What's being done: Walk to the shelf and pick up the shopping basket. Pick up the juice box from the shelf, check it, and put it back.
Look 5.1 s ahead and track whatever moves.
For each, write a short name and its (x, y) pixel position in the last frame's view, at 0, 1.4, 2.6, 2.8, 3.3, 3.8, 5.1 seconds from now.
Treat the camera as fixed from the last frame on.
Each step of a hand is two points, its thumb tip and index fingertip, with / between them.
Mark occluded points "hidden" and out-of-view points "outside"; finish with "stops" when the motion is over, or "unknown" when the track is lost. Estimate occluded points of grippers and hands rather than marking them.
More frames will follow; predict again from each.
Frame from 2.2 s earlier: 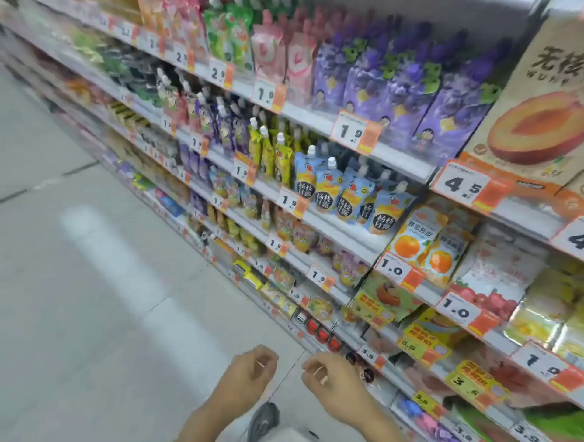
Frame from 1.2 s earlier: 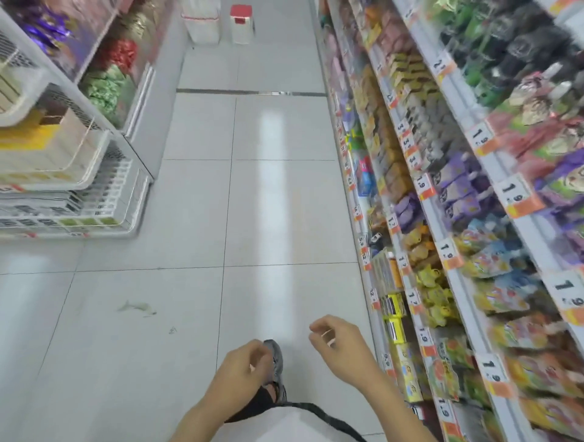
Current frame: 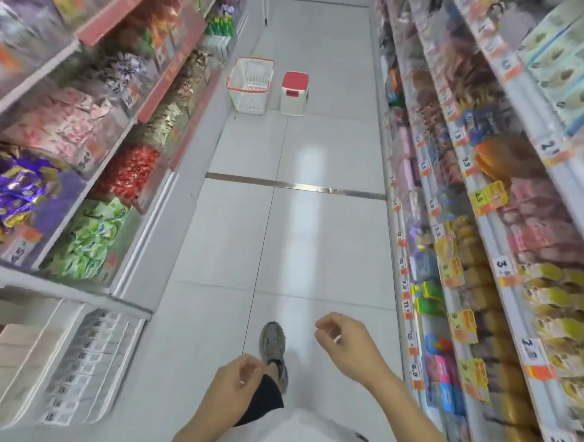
small apple juice box: hidden hidden (224, 43) (224, 43) (224, 43) (224, 45) (240, 30)
left hand: (261, 370)/(265, 375) (293, 13)/(296, 13) outside (236, 5)/(233, 6) (228, 41)/(219, 41) (229, 41)/(221, 39) (241, 27)/(235, 31)
right hand: (319, 332)/(317, 329) (314, 14)/(313, 14) outside outside (225, 38)/(222, 40) (226, 45)/(220, 44) (237, 23)/(234, 28)

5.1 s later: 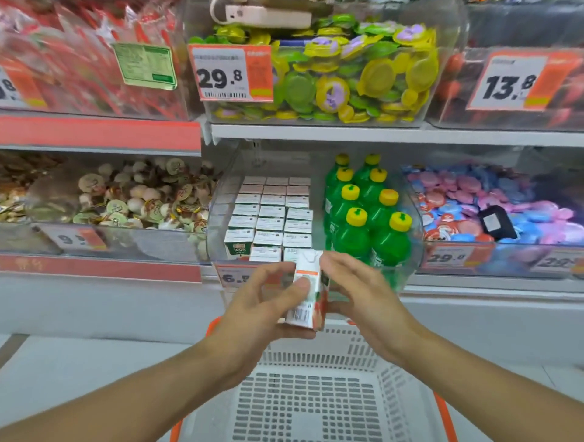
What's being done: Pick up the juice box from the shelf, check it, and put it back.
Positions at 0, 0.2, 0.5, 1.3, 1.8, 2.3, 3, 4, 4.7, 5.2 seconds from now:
small apple juice box: (307, 290) (329, 287) (334, 296) (337, 280) (333, 276) (324, 285) (333, 276) (314, 292) (327, 276) (340, 278)
left hand: (308, 285)/(303, 270) (330, 293)/(322, 261) (332, 302)/(327, 266) (334, 305)/(325, 253) (318, 289)/(335, 265) (330, 285)/(320, 262) (332, 289)/(329, 256) (312, 264)/(318, 251) (321, 290)/(314, 233) (339, 297)/(330, 270)
right hand: (322, 259)/(307, 258) (330, 268)/(325, 252) (345, 274)/(334, 260) (346, 289)/(333, 249) (344, 280)/(336, 254) (343, 266)/(332, 256) (348, 270)/(349, 269) (335, 277)/(327, 253) (336, 274)/(330, 245) (347, 259)/(346, 256)

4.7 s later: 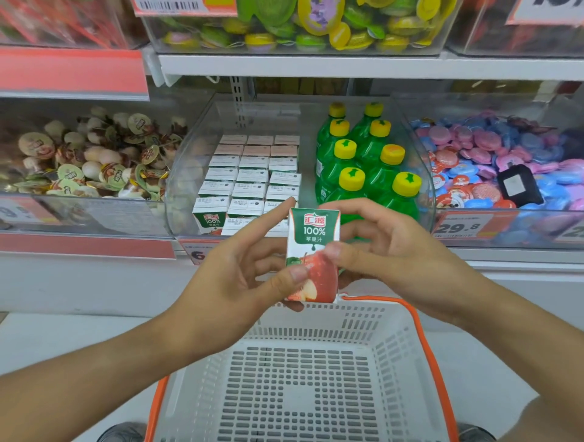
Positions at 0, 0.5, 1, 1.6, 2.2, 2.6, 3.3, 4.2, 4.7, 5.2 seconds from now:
small apple juice box: (312, 255) (328, 257) (316, 245) (324, 252) (312, 251) (325, 259) (323, 270) (311, 253) (280, 196) (199, 216)
left hand: (304, 272)/(297, 199) (326, 282)/(317, 246) (311, 264)/(307, 240) (333, 282)/(326, 202) (322, 283)/(315, 208) (313, 257)/(311, 223) (316, 300)/(317, 226) (301, 301)/(300, 250) (213, 233)/(189, 185) (217, 247)/(176, 173)
right hand: (323, 253)/(317, 215) (338, 233)/(338, 228) (320, 276)/(319, 208) (324, 233)/(318, 252) (326, 276)/(312, 241) (312, 323)/(317, 216) (330, 236)/(318, 221) (340, 265)/(332, 204) (295, 215)/(313, 176) (195, 222)/(202, 200)

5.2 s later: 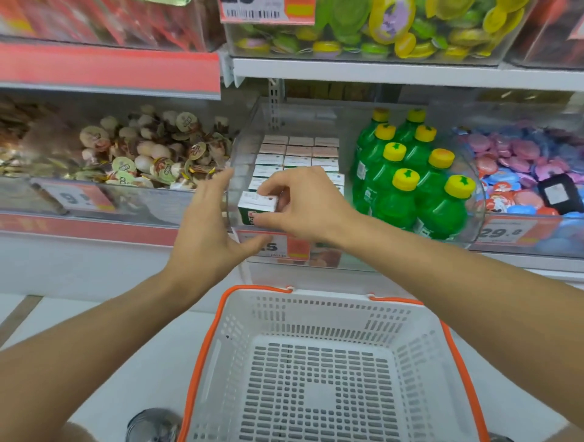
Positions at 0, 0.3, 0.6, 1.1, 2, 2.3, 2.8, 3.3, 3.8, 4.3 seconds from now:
small apple juice box: (257, 184) (257, 184) (257, 184) (257, 200) (387, 280) (393, 290) (400, 283) (400, 278) (394, 286) (396, 267)
left hand: (271, 239)/(237, 168) (271, 236)/(235, 166) (274, 235)/(235, 164) (275, 235)/(235, 164) (389, 303)/(381, 246) (395, 317)/(377, 241) (384, 330)/(380, 239) (383, 326)/(381, 241) (390, 257)/(382, 261) (383, 286)/(377, 248)
right hand: (253, 215)/(258, 194) (265, 210)/(263, 202) (256, 201)/(257, 189) (254, 206)/(260, 190) (392, 234)/(367, 242) (400, 246)/(370, 245) (413, 286)/(381, 239) (415, 306)/(382, 236) (404, 311)/(374, 236) (391, 264)/(355, 255)

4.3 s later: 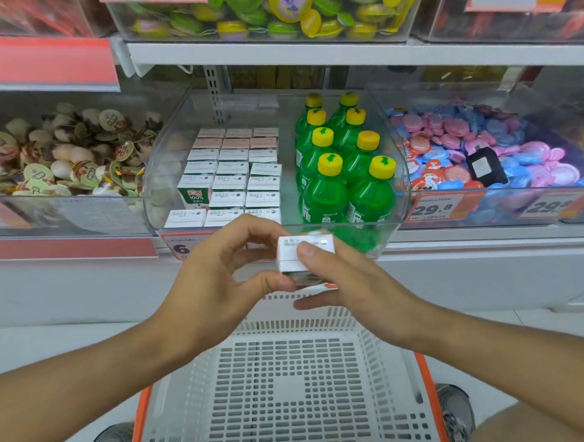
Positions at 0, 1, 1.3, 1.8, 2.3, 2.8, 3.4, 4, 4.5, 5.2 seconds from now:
small apple juice box: (306, 256) (306, 252) (292, 273) (273, 254) (274, 252) (283, 244) (259, 235) (290, 244) (273, 245) (272, 256)
left hand: (297, 277)/(291, 238) (303, 278)/(291, 235) (291, 247)/(289, 234) (250, 218)/(251, 231) (250, 217)/(249, 233) (258, 236)/(271, 210) (250, 224)/(262, 196) (265, 219)/(278, 257) (265, 235)/(289, 235) (271, 261)/(273, 214)
right hand: (300, 253)/(275, 247) (311, 230)/(285, 253) (301, 221)/(271, 251) (297, 285)/(272, 251) (281, 264)/(278, 248) (277, 306)/(289, 224) (272, 259)/(269, 213) (300, 235)/(290, 226) (299, 261)/(282, 226) (286, 291)/(284, 226)

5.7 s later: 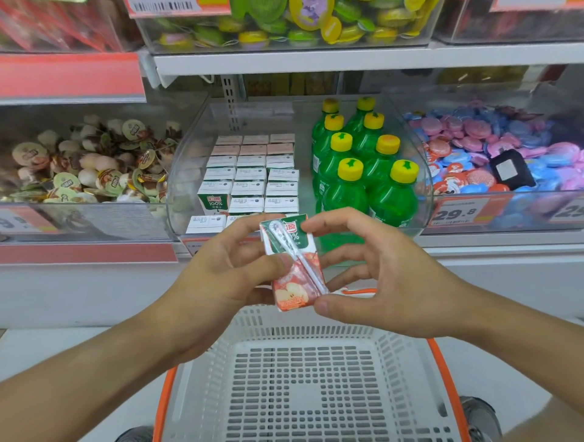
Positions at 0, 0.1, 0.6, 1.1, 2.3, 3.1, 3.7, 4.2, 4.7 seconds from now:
small apple juice box: (294, 262) (294, 263) (295, 263) (278, 268) (193, 181) (211, 205) stops
small apple juice box: (214, 194) (214, 194) (214, 194) (214, 194) (214, 194) (214, 194) (216, 187) (219, 167) (308, 261)
left hand: (289, 264)/(291, 226) (289, 264)/(292, 228) (299, 265)/(296, 194) (303, 276)/(302, 229) (222, 237)/(175, 171) (223, 235)/(173, 169) (223, 236)/(172, 170) (205, 193)/(167, 144) (298, 267)/(297, 218)
right hand: (314, 307)/(302, 231) (312, 309)/(299, 232) (304, 317)/(299, 195) (286, 315)/(280, 221) (186, 177)/(197, 152) (215, 184)/(216, 175) (211, 192)/(225, 181) (229, 161)/(227, 143) (311, 228)/(302, 246)

